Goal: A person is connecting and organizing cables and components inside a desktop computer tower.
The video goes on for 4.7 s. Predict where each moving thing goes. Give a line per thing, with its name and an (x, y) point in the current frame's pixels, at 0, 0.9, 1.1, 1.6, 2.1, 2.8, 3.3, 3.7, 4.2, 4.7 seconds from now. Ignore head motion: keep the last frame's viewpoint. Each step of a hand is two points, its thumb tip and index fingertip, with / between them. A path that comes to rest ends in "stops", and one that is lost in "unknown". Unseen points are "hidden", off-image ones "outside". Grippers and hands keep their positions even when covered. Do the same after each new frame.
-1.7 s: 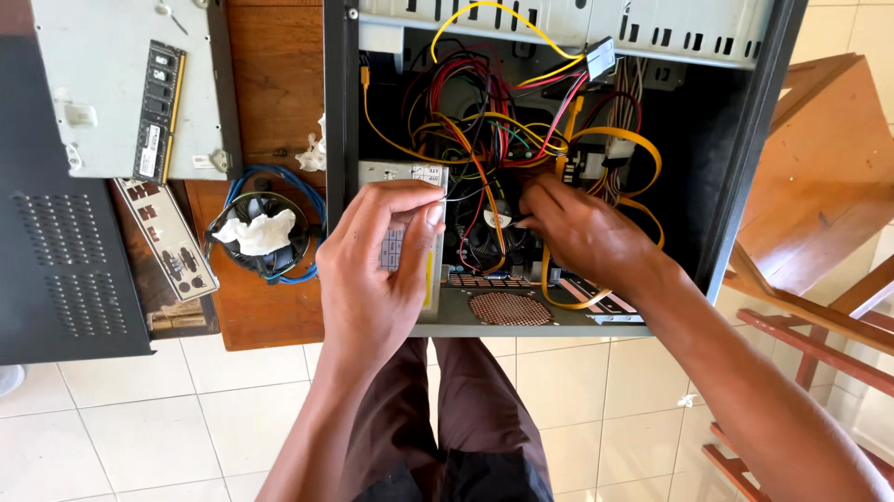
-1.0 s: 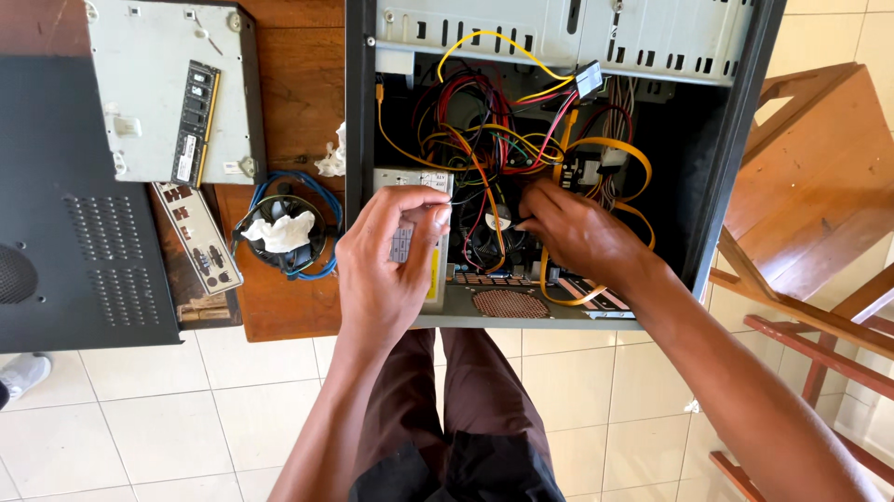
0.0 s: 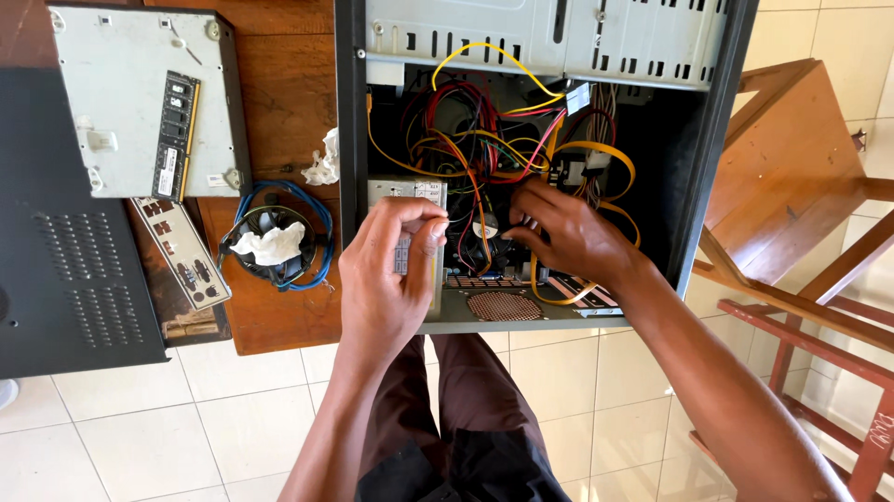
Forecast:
left hand: (434, 219)/(442, 219) (418, 220)/(439, 211) (420, 221)/(439, 212) (416, 223)/(435, 217) stops
right hand: (504, 235)/(513, 223) (498, 237)/(508, 226) (504, 240)/(508, 232) (509, 236)/(506, 230) (513, 237)/(500, 229) (490, 273)/(483, 200) (498, 274)/(497, 201) (481, 284)/(485, 196) (494, 245)/(482, 214) (496, 242)/(500, 236)

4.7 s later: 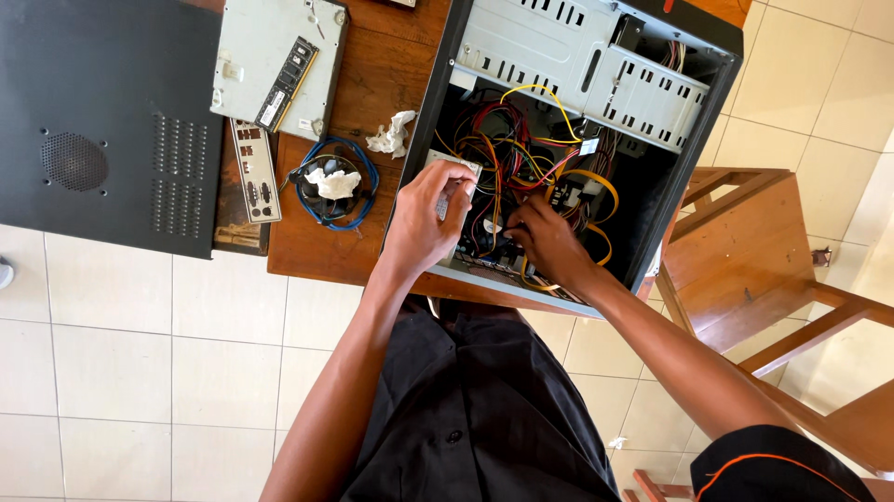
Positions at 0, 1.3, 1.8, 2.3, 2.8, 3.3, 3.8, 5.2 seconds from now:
thin fan cable with white connector: (482, 187) (482, 189) (483, 187) (482, 188) (483, 185) (490, 176) (518, 155) (561, 143)
left hand: (463, 185)/(474, 182) (465, 184)/(475, 183) (465, 183)/(474, 181) (463, 185)/(474, 182) (465, 182)/(473, 179) (471, 167)/(483, 162) (504, 146)/(516, 143) (490, 213)/(492, 225)
right hand: (506, 228)/(510, 224) (492, 244)/(475, 236) (484, 250)/(502, 214) (485, 247)/(507, 212) (485, 239)/(507, 220) (487, 235)/(510, 226) (483, 233)/(500, 203) (543, 222)/(527, 213)

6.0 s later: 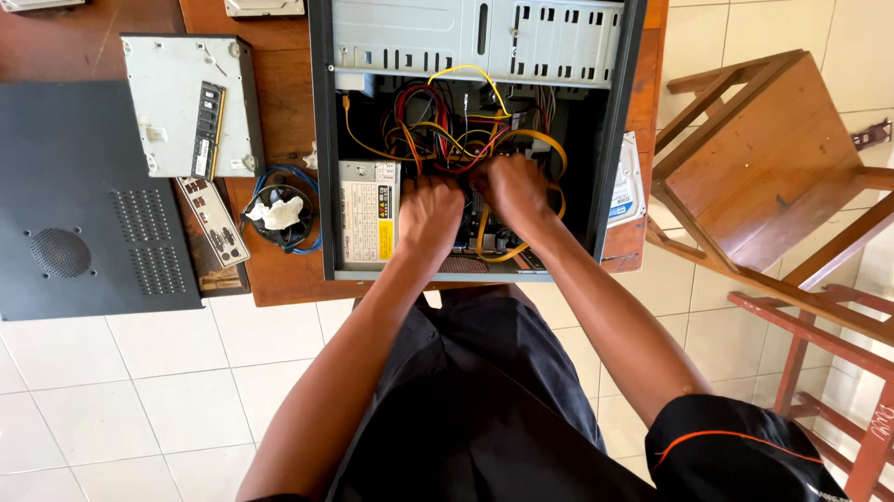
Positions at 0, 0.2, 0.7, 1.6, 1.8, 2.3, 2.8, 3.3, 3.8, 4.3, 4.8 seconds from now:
left hand: (441, 204)/(441, 198) (438, 210)/(440, 200) (436, 215)/(441, 197) (441, 225)/(442, 204) (445, 225)/(448, 216) (438, 218)/(444, 216) (447, 220)/(446, 216) (445, 218)/(445, 209) (453, 229)/(445, 198) (449, 219)/(450, 212) (452, 221)/(460, 227)
right hand: (477, 180)/(468, 182) (483, 185)/(477, 184) (474, 181)/(466, 178) (475, 193)/(473, 192) (477, 192)/(473, 192) (473, 233)/(472, 232) (477, 232)/(467, 228) (476, 225)/(471, 220) (479, 231)/(472, 220) (471, 241)/(468, 233) (475, 237)/(471, 230)

